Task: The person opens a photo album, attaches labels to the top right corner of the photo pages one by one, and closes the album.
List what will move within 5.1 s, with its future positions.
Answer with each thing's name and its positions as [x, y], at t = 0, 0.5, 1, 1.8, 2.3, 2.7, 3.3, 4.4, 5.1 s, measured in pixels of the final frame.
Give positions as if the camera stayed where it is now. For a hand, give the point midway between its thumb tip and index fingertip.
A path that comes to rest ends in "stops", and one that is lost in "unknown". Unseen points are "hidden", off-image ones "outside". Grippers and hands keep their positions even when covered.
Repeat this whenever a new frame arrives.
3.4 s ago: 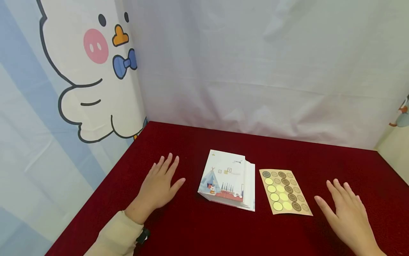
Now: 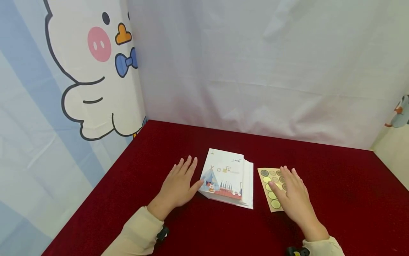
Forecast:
right hand: [268, 172] [263, 170] [259, 168] [248, 171] [242, 173] [238, 178] [234, 186] stops

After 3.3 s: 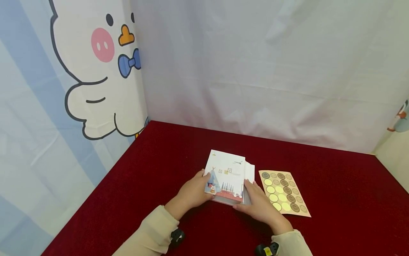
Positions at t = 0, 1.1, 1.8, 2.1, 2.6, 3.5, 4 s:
white photo album: [228, 178] [228, 178] [228, 178] [228, 177] [226, 176] [220, 174] [215, 172]
left hand: [209, 181] [209, 181] [208, 180] [208, 179] [205, 178] [196, 175] [190, 173]

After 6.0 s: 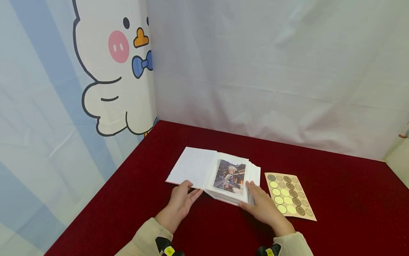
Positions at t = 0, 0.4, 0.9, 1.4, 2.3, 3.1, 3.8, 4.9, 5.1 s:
left hand: [189, 180] [186, 182] [190, 175] [203, 172] [220, 172] [231, 174] [238, 177] [252, 178] [253, 180]
right hand: [238, 188] [239, 190] [243, 189] [251, 184] [269, 181] [280, 182] [287, 185] [297, 187] [299, 188]

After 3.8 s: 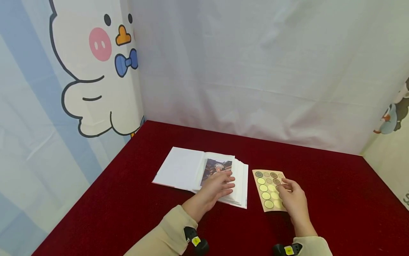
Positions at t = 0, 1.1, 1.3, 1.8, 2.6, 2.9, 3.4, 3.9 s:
left hand: [227, 173] [240, 173] [241, 175] [246, 177] [252, 180] [255, 182] stops
right hand: [274, 179] [283, 181] [285, 182] [288, 180] [293, 182] [293, 184] stops

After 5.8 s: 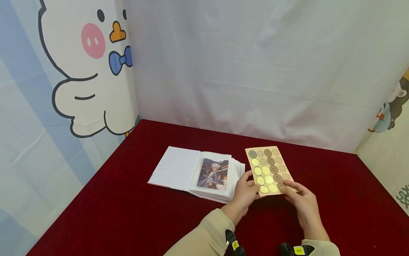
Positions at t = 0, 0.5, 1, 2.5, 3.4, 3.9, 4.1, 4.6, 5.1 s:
right hand: [274, 179] [271, 178] [271, 179] [267, 178] [270, 178] [269, 178] [272, 178] [281, 177] [287, 176]

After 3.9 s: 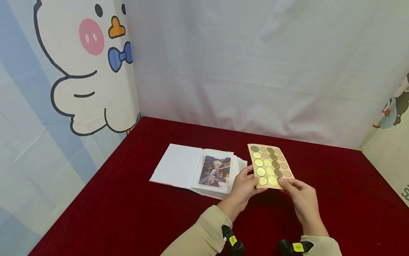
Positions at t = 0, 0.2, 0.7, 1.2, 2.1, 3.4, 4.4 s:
sheet of round gold stickers: [270, 166] [269, 167] [271, 170] [272, 175] [274, 188] [270, 191] [270, 191]
round gold sticker: hidden hidden [292, 182] [295, 179] [293, 179] [283, 179] [276, 177]
left hand: [253, 169] [253, 171] [253, 173] [255, 175] [256, 185] [249, 174] [236, 164]
right hand: [272, 175] [275, 175] [284, 175] [290, 173] [288, 174] [278, 174] [273, 173]

